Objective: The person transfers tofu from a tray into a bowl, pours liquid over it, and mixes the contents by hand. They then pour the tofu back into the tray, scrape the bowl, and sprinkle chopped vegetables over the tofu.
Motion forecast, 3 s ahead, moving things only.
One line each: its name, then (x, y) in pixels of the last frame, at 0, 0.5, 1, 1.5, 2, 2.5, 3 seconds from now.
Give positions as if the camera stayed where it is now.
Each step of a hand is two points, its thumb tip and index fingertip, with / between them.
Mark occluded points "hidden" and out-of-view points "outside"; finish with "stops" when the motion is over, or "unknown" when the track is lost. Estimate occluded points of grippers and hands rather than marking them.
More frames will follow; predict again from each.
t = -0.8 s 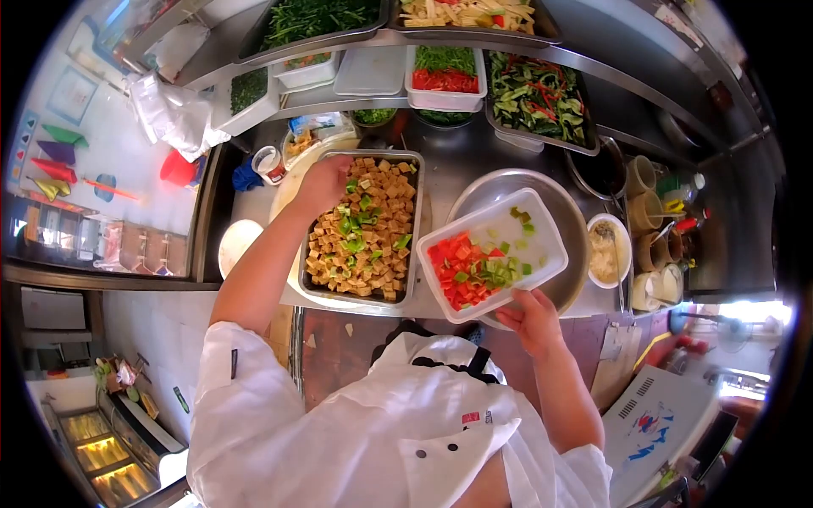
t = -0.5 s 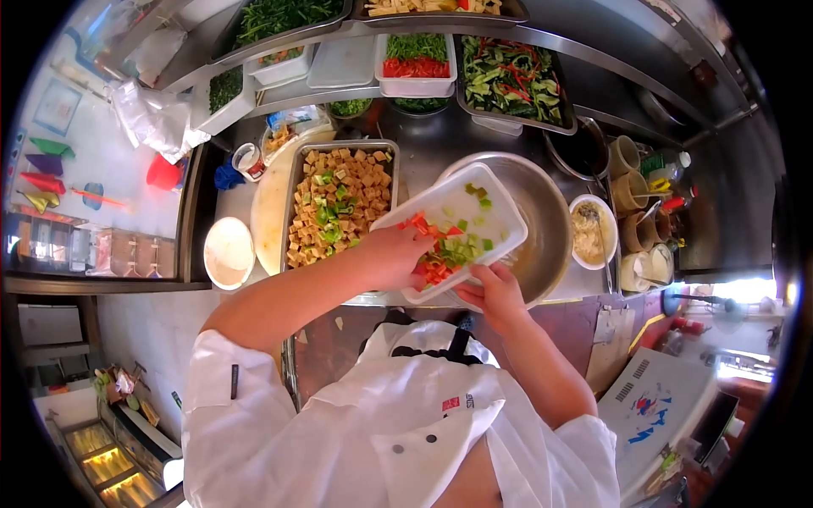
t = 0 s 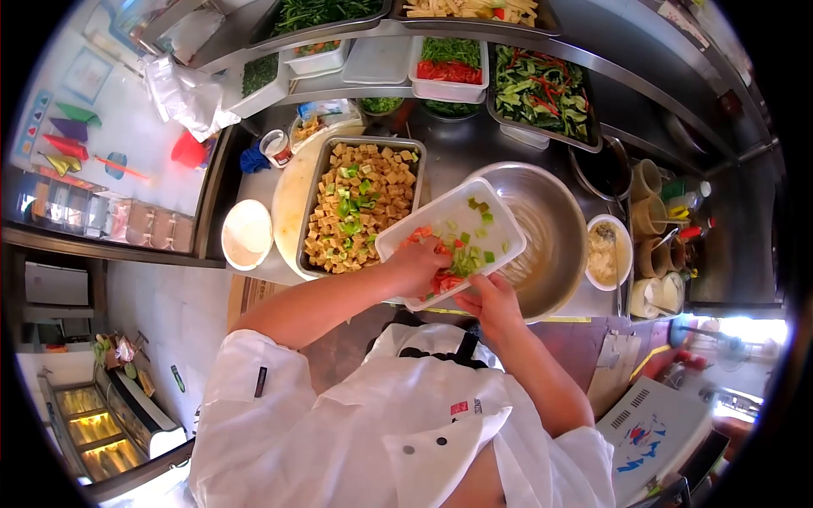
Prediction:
white plastic tub of chopped peppers: (453, 243) (451, 243) (476, 244) (476, 243) (473, 241) (479, 245) (451, 229)
handful of diced red pepper: (438, 250) (347, 199) (353, 194) (345, 214) (364, 199) (351, 213) (342, 223)
left hand: (434, 282)/(445, 266) (351, 180)/(356, 179) (350, 188)/(355, 177) (341, 223)/(341, 210) (362, 197)/(368, 185) (353, 215)/(355, 202) (353, 234)/(352, 216)
right hand: (473, 275)/(468, 270) (475, 275)/(470, 275) (497, 278)/(492, 274) (498, 277)/(494, 273) (497, 275)/(492, 273) (501, 278)/(495, 275) (475, 263)/(471, 261)

